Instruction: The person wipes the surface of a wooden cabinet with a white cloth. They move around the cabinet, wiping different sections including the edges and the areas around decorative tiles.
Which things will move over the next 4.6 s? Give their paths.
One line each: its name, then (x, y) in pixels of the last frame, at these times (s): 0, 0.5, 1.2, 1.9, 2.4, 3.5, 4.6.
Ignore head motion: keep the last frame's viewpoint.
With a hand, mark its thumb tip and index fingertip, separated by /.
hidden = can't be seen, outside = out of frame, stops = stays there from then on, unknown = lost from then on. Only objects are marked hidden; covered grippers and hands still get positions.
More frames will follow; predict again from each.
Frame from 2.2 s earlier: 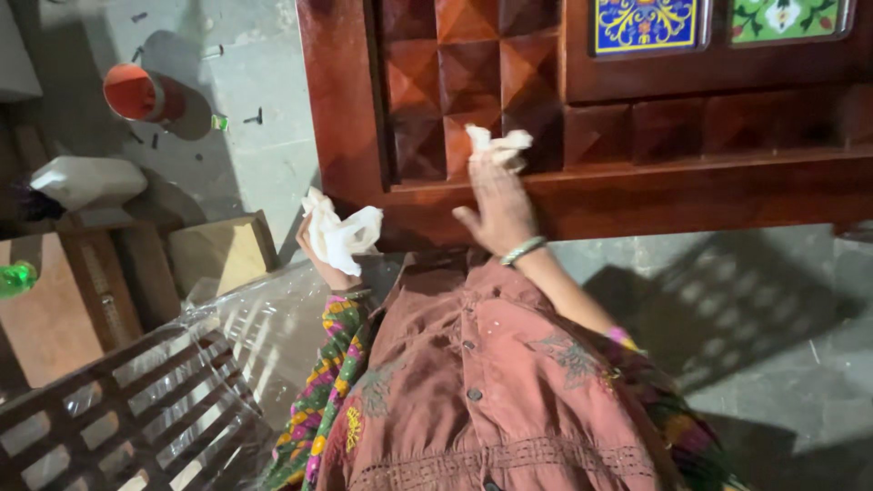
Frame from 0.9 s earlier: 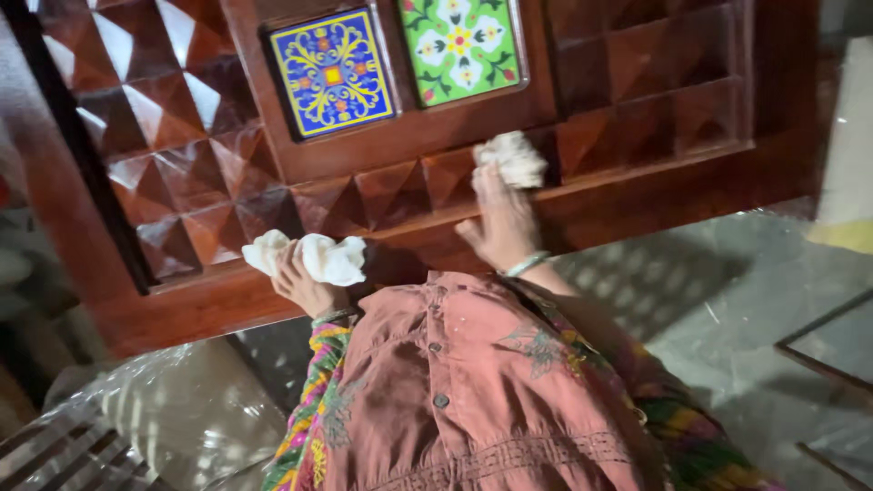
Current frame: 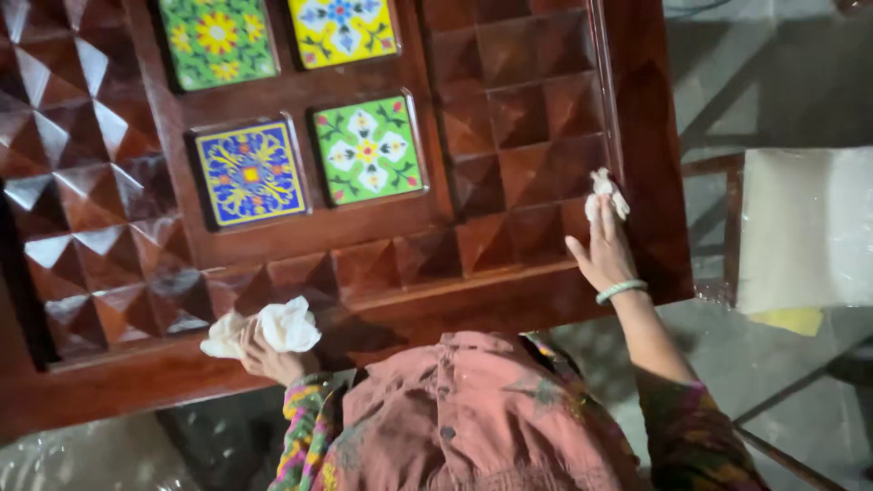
large white cloth: (270, 329) (311, 332) (322, 333) (327, 327) (324, 327) (318, 324) (350, 306)
small cream rag: (606, 196) (578, 50) (478, 174) (456, 110) (482, 136) (526, 173) (323, 207)
left hand: (273, 322)/(254, 313) (321, 330)/(298, 322) (326, 332)/(307, 323) (345, 319)/(317, 315) (333, 327)/(312, 318) (330, 324)/(310, 313) (363, 304)/(334, 296)
right hand: (569, 241)/(601, 198) (538, 95)/(570, 49) (473, 245)/(476, 183) (434, 181)/(444, 128) (471, 193)/(477, 141) (503, 244)/(514, 191) (360, 273)/(321, 229)

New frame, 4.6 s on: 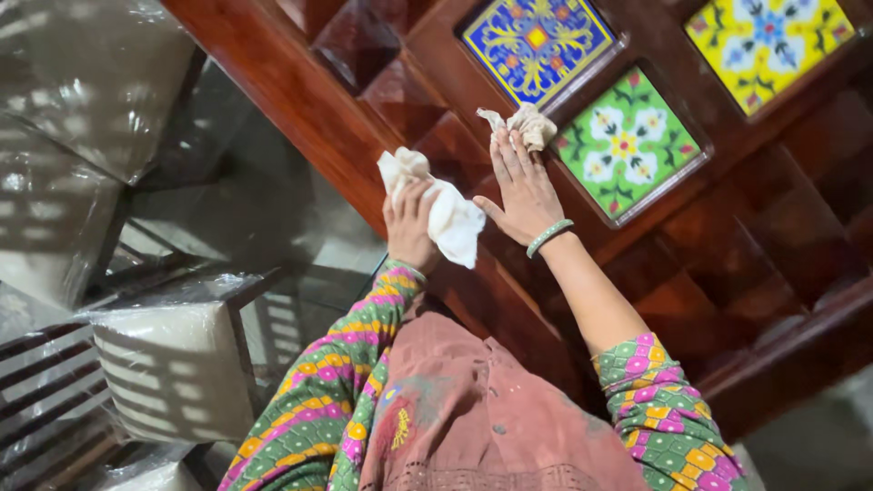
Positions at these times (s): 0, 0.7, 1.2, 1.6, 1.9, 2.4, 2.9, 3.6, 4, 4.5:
large white cloth: (436, 207) (437, 222) (413, 227) (411, 223) (407, 223) (414, 222) (420, 230) stops
small cream rag: (522, 127) outside outside outside outside (771, 170) (772, 182) (757, 153) (728, 161) (673, 65)
left hand: (444, 218)/(437, 188) (437, 237)/(435, 203) (414, 216)/(424, 221) (415, 214)/(414, 207) (410, 227)/(412, 205) (418, 229)/(421, 201) (420, 236)/(427, 209) stops
right hand: (475, 199)/(497, 137) outside outside outside (787, 73)/(862, 63) (668, 146)/(756, 157) (738, 160)/(775, 165) (734, 172)/(778, 147) (733, 184)/(755, 161) (582, 93)/(659, 59)

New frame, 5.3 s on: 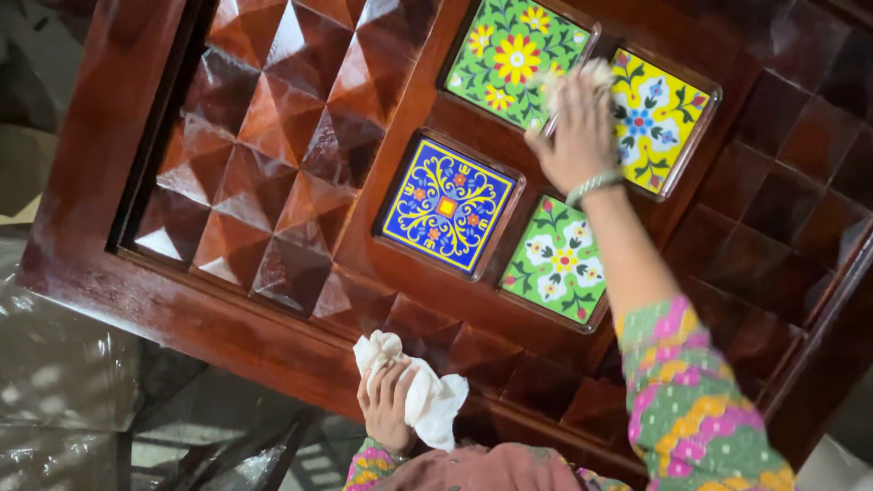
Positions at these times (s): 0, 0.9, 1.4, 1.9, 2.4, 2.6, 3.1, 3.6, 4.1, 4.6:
large white cloth: (416, 387) (422, 387) (424, 385) (423, 368) (422, 362) (422, 363) (420, 358) (401, 354) (386, 345) (387, 354)
small cream rag: (578, 82) (480, 90) (510, 140) (497, 269) (449, 219) (398, 197) (519, 263) (627, 323) (636, 319) (669, 170)
left hand: (417, 394)/(411, 365) (424, 393)/(418, 367) (427, 392)/(417, 364) (424, 377)/(419, 351) (429, 369)/(420, 346) (428, 369)/(418, 347) (424, 365)/(415, 343) (403, 358)/(399, 337) (393, 345)/(384, 322) (391, 355)/(384, 332)
right hand: (526, 130)/(564, 82) (433, 151)/(474, 87) (464, 201)/(484, 143) (458, 326)/(476, 267) (400, 266)/(423, 213) (353, 240)/(369, 185) (486, 314)/(496, 269) (644, 320)/(638, 301) (588, 360)/(626, 322) (619, 208)/(660, 168)

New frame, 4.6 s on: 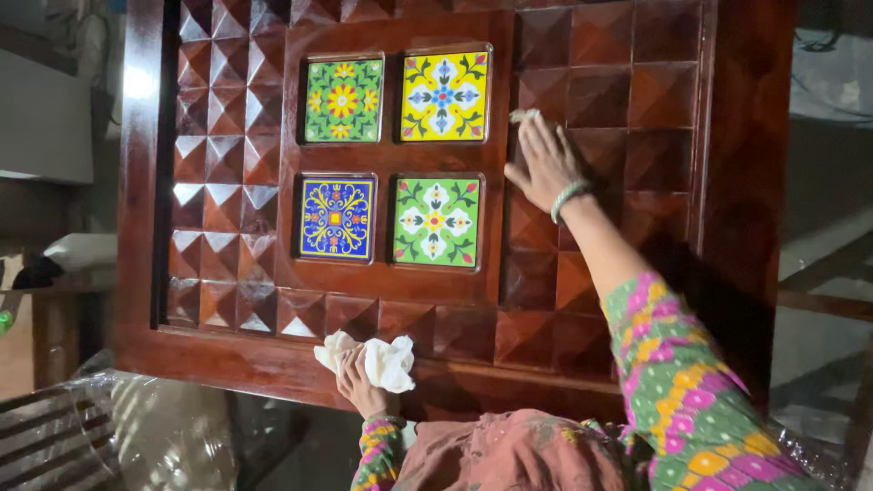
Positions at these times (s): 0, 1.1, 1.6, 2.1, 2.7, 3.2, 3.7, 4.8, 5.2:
large white cloth: (372, 360) (377, 357) (375, 349) (377, 341) (363, 345) (462, 442) outside outside outside
small cream rag: (527, 119) (536, 264) (672, 226) (669, 350) (552, 348) (642, 404) hidden hidden hidden
left hand: (377, 361)/(363, 342) (382, 361)/(369, 344) (380, 353)/(367, 336) (384, 347)/(373, 333) (364, 347)/(355, 331) (453, 445)/(438, 429) outside/(392, 488) outside outside
right hand: (503, 167)/(522, 121) (508, 324)/(529, 272) (610, 262)/(665, 222) (607, 370)/(672, 340) (558, 349)/(549, 341) (650, 429)/(635, 405) (604, 369)/(601, 326) (133, 342)/(122, 302) (183, 360)/(159, 323)

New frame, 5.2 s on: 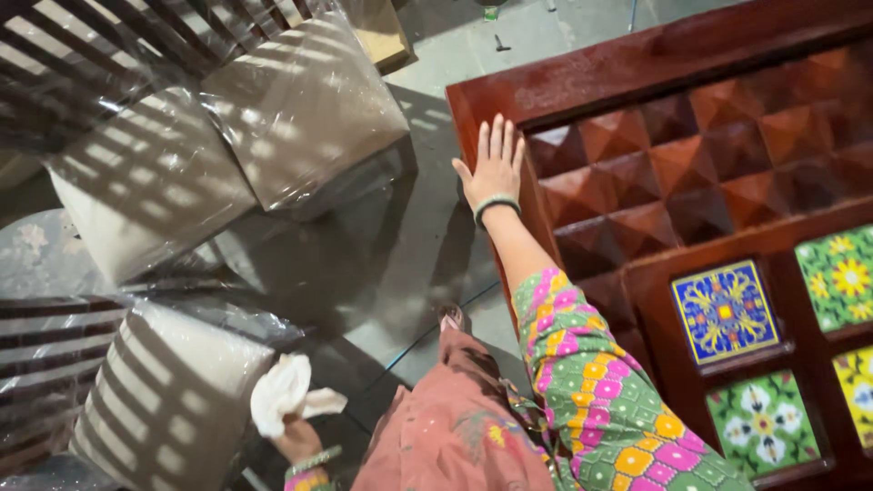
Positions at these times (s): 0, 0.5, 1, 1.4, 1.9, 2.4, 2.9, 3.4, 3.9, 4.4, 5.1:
large white cloth: (289, 396) (351, 444) (442, 483) outside outside outside outside outside outside outside outside
left hand: (268, 401)/(265, 380) (347, 449)/(349, 431) (464, 488)/(473, 477) outside outside outside outside outside outside outside outside
right hand: (453, 157)/(488, 116) (564, 413)/(615, 399) outside outside outside outside outside outside outside outside outside

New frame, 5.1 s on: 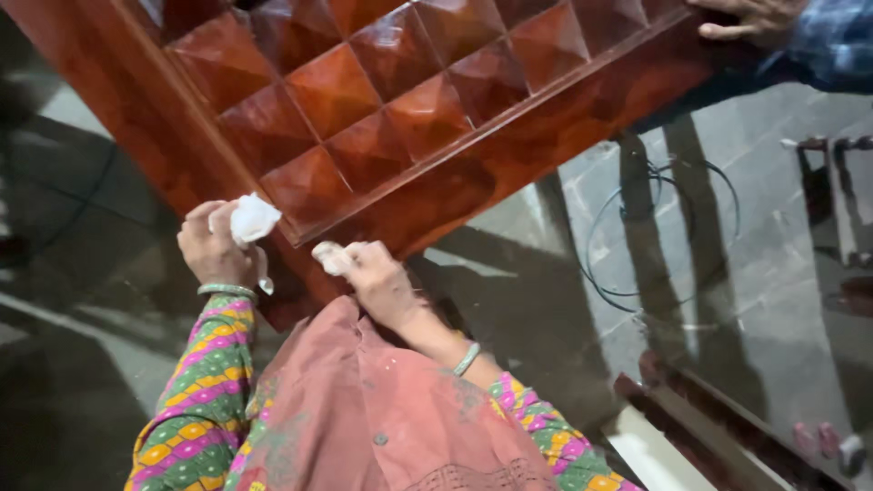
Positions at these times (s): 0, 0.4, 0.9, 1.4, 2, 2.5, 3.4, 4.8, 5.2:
large white cloth: (254, 222) (254, 213) (244, 272) (348, 214) (354, 208) (362, 207) (371, 203) (318, 234) (316, 237)
small cream rag: (331, 258) (596, 100) (376, 167) (528, 60) (527, 38) outside outside (411, 24) (375, 56)
left hand: (242, 236)/(236, 206) (245, 222)/(237, 196) (240, 261)/(215, 247) (362, 211)/(348, 185) (368, 209)/(354, 176) (379, 214)/(363, 176) (386, 208)/(372, 174) (340, 238)/(320, 205) (340, 238)/(320, 205)
right hand: (360, 270)/(350, 257) (577, 91)/(591, 103) (403, 166)/(401, 170) (535, 81)/(538, 80) (545, 42)/(546, 32) (547, 5)/(553, 0) outside (414, 27)/(414, 27) (394, 56)/(374, 53)

